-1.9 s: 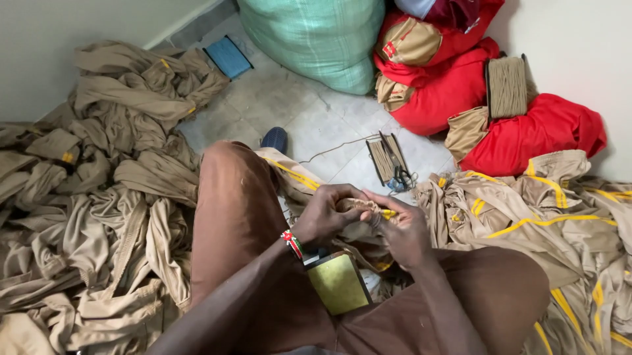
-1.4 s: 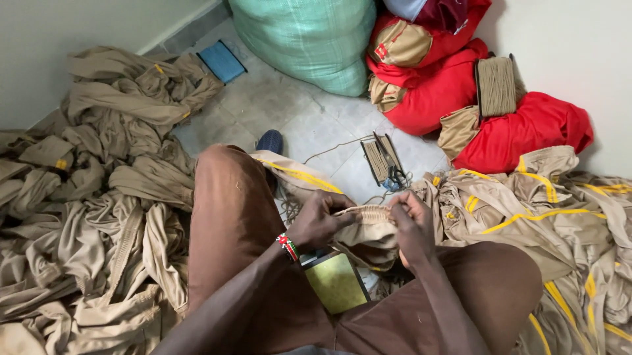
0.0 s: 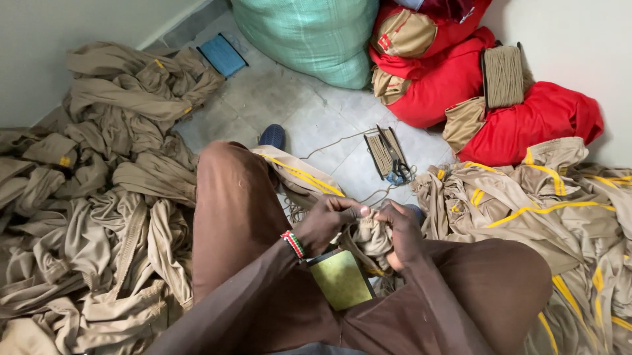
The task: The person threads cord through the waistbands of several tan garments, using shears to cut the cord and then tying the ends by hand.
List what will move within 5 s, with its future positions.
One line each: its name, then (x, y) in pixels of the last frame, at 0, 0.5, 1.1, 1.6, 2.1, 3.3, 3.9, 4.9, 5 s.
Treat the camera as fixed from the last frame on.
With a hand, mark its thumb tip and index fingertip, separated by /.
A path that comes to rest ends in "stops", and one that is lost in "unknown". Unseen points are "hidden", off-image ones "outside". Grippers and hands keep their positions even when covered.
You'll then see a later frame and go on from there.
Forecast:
tan trousers with yellow stripes: (363, 233) (323, 194) (360, 206) (380, 208) (353, 213) (318, 199) (364, 210) (335, 199) (335, 198)
tan cord: (294, 209) hidden hidden hidden hidden (359, 229) (411, 193) (292, 204) (292, 204)
left hand: (374, 217)/(377, 218) (380, 166)/(370, 171) (371, 173)/(378, 174) (387, 211)/(378, 217) (351, 201)/(355, 208) (361, 244)/(353, 243) (332, 190)/(334, 188) (292, 142)/(294, 141) (293, 137)/(296, 137)
right hand: (378, 213)/(386, 226) (365, 179)/(362, 189) (384, 186)/(370, 188) (424, 184)/(396, 183) (391, 191)/(377, 205) (333, 206)/(356, 207) (422, 202)/(440, 206) (413, 229)/(424, 229) (411, 227)/(428, 228)

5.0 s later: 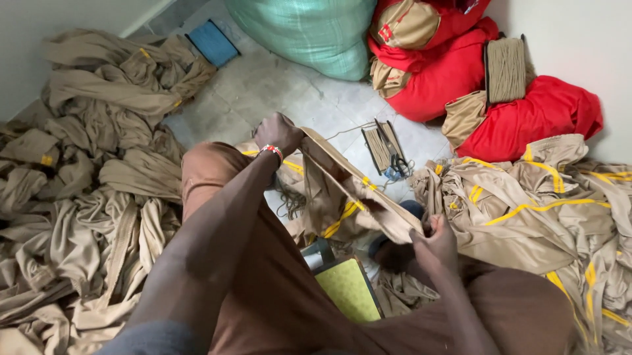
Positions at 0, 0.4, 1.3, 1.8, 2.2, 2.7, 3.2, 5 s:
tan trousers with yellow stripes: (336, 197) (322, 189) (338, 193) (333, 158) (337, 163) (332, 164) (334, 160) hidden
shears with blue-wrapped handle: (392, 153) (392, 153) (392, 153) (391, 144) (396, 153) (364, 188) (346, 167) (393, 145)
tan cord: (290, 205) (290, 205) (290, 205) (360, 173) (366, 181) (369, 180) (378, 159) (331, 219)
left hand: (292, 134)/(295, 133) (300, 128)/(303, 137) (344, 150)/(340, 156) (339, 144)/(340, 153) (340, 157)/(340, 161) (326, 150)/(326, 166) (314, 159)/(309, 172) (290, 192)/(293, 195)
right hand: (414, 227)/(431, 228) (397, 221)/(409, 220) (380, 215)/(391, 202) (394, 167)/(405, 162) (398, 175)/(403, 171) (366, 207)/(365, 214) (355, 181)/(353, 187) unknown

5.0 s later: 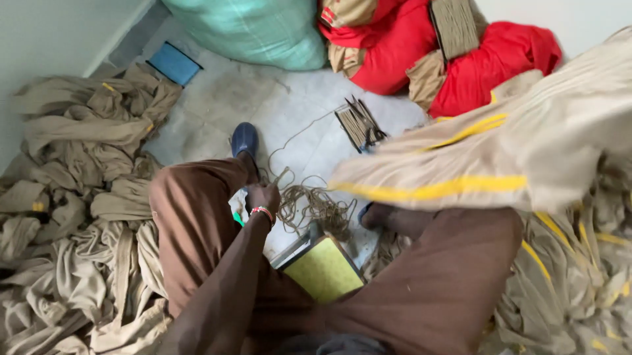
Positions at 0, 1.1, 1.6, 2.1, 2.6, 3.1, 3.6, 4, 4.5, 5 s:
tan cord: (311, 207) (347, 214) (337, 220) (312, 213) (318, 216) (325, 219) (326, 220) (327, 218) (326, 217) (314, 207)
long metal threading needle: hidden hidden hidden (294, 181) (322, 182) (333, 187) (326, 203) (340, 188) (359, 169) (377, 150)
left hand: (272, 190)/(276, 193) (305, 184)/(308, 187) (316, 166)/(323, 171) (298, 177)/(299, 175) (328, 175)/(328, 177) (335, 183)/(340, 189) (335, 183)/(341, 193) (332, 189)/(337, 198) (331, 191)/(333, 195) (327, 182)/(330, 182)

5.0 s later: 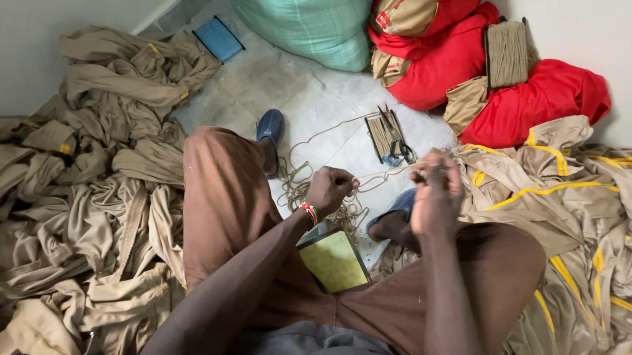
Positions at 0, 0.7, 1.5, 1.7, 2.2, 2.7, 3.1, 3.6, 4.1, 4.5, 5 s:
tan trousers with yellow stripes: (543, 200) (543, 200) (540, 196) (551, 183) (342, 178) (330, 149) (347, 184) (341, 198) (334, 212) (318, 203) (324, 207)
tan cord: (341, 207) (380, 214) (372, 193) (387, 194) (432, 204) (337, 221) (299, 216) (292, 215) (283, 224) (337, 136) (379, 217)
long metal threading needle: (420, 164) hidden hidden (601, 148) (357, 180) (422, 97) hidden hidden hidden (354, 178) (357, 186)
left hand: (357, 185)/(359, 185) (383, 195)/(383, 171) (351, 198)/(349, 199) (363, 186)/(362, 188) (366, 110)/(356, 113) (357, 182)/(353, 170) (351, 175)/(343, 146) (317, 184)/(328, 168) (332, 195)/(357, 178) (327, 190)/(347, 164) (330, 197)/(354, 177)
right hand: (433, 159)/(428, 159) (409, 194)/(403, 207) (538, 195)/(548, 197) (558, 163)/(573, 168) (368, 225)/(377, 211) (387, 158)/(409, 147) (373, 163)/(393, 149) (381, 194)/(391, 169) (383, 185)/(388, 167) (379, 171)/(386, 200) (378, 181)/(388, 212)

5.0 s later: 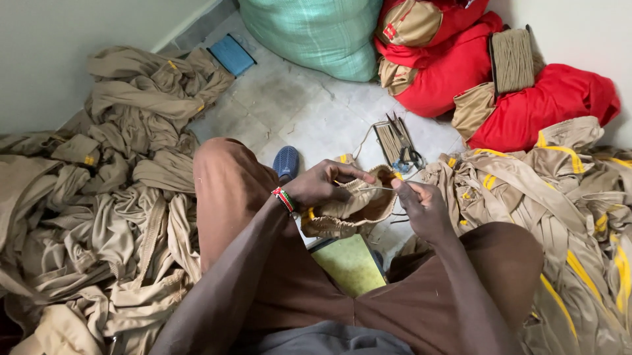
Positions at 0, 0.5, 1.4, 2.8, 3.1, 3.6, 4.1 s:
tan trousers with yellow stripes: (348, 207) (351, 210) (383, 227) (380, 190) (392, 207) (392, 195) (407, 196)
tan cord: (400, 217) (387, 224) (320, 171) (322, 163) (319, 157) (314, 142) (318, 153)
left hand: (351, 199)/(374, 178) (360, 205)/(381, 182) (374, 201)/(388, 190) (396, 196)/(377, 186) (370, 183)/(366, 188) (379, 177)/(381, 169) (393, 195)/(405, 171)
right hand: (398, 182)/(408, 211) (380, 190)/(388, 201) (379, 200)/(385, 186) (406, 166)/(400, 196) (441, 181)/(429, 191) (411, 186)/(422, 190) (406, 190)/(404, 169)

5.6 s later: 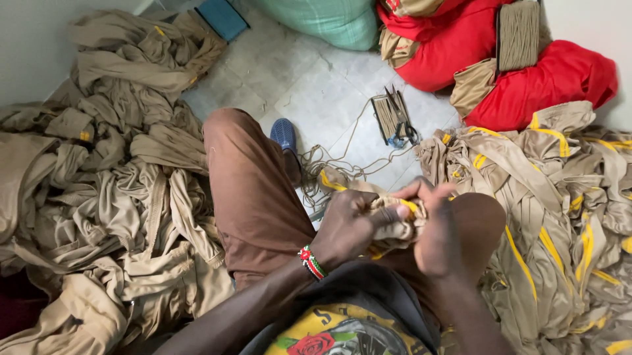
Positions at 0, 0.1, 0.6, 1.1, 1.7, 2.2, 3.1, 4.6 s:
tan trousers with yellow stripes: (390, 217) (393, 220) (390, 198) (410, 202) (401, 211) (400, 219) (402, 227) (400, 202)
tan cord: (316, 173) (316, 174) (315, 169) (313, 158) (329, 152) (329, 169) stops
left hand: (404, 209)/(378, 226) (393, 198)/(375, 227) (404, 195)/(370, 226) (404, 189)/(394, 202) (346, 189)/(373, 180) (402, 210)/(405, 207) (373, 218)/(392, 207) (382, 204)/(352, 232)
right hand: (446, 184)/(396, 200) (474, 190)/(407, 199) (440, 166)/(449, 166) (422, 196)/(423, 191) (454, 196)/(456, 193) (390, 215)/(399, 189) (417, 205)/(424, 205) (456, 190)/(451, 159)

